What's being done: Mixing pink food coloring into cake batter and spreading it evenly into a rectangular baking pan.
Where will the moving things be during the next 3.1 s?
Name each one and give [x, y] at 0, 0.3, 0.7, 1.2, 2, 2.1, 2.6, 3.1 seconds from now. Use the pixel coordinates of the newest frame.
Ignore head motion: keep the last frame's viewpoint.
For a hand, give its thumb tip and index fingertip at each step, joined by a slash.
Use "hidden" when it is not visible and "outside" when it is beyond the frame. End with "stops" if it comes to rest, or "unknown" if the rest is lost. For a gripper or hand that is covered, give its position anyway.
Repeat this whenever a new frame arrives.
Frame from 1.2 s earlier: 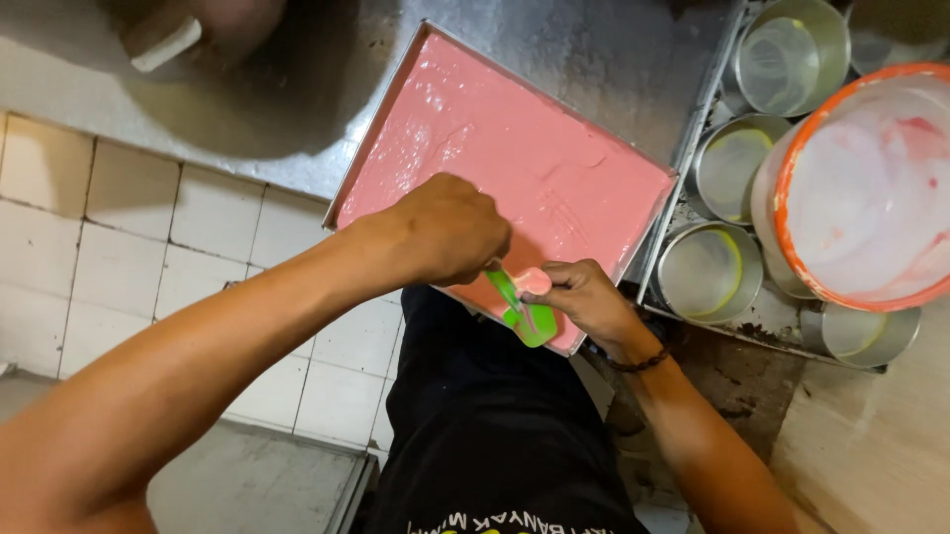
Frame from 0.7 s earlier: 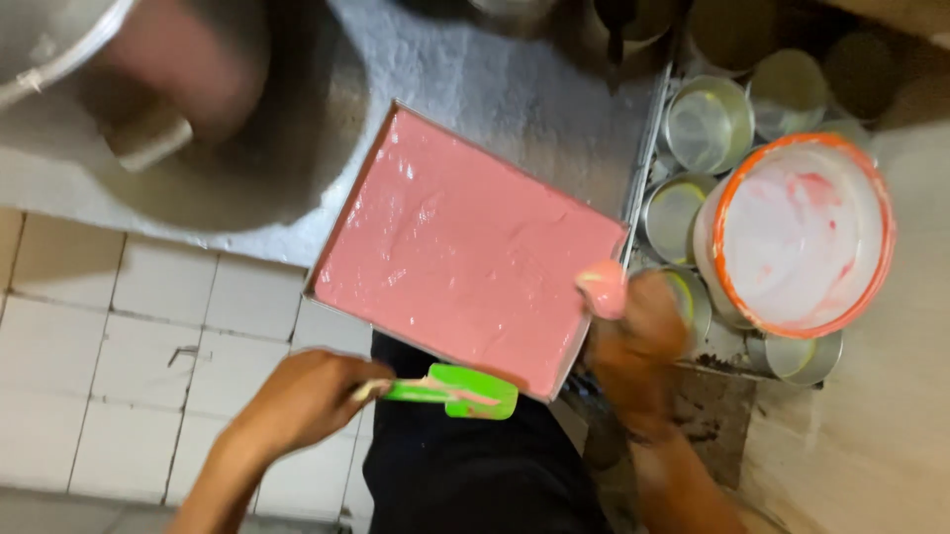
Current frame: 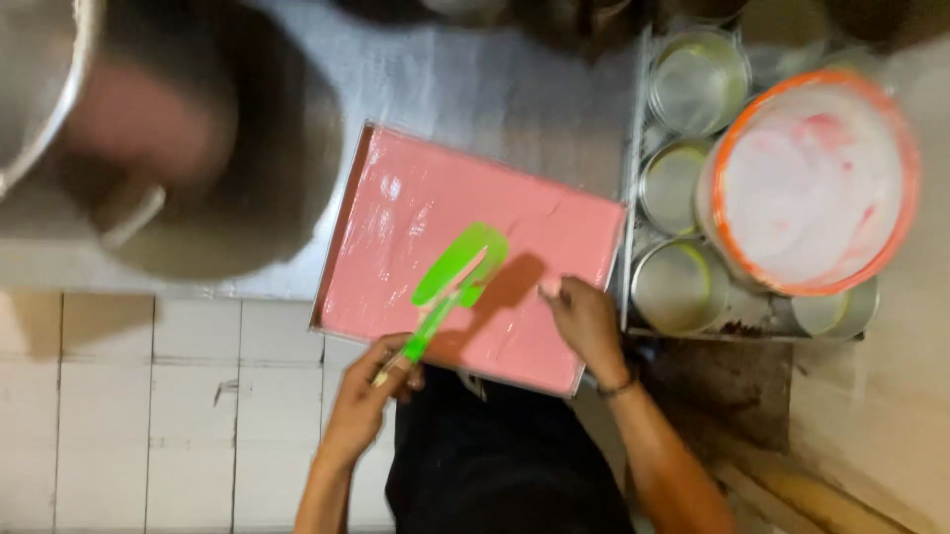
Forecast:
green plastic spatula: [444, 297] [679, 179] [751, 159] stops
left hand: [411, 352]/[424, 334] [634, 254]/[635, 218] [527, 301]/[598, 284] [464, 296]/[505, 251] [514, 321]/[517, 260] [516, 335]/[522, 273] [414, 353]/[361, 313] [402, 360]/[355, 322]
right hand: [542, 278]/[556, 286] [546, 277]/[549, 277] [534, 275]/[550, 269] [510, 304]/[514, 271] [514, 251]/[510, 260] [528, 238]/[525, 240] [566, 273]/[551, 246] [558, 269]/[534, 234]

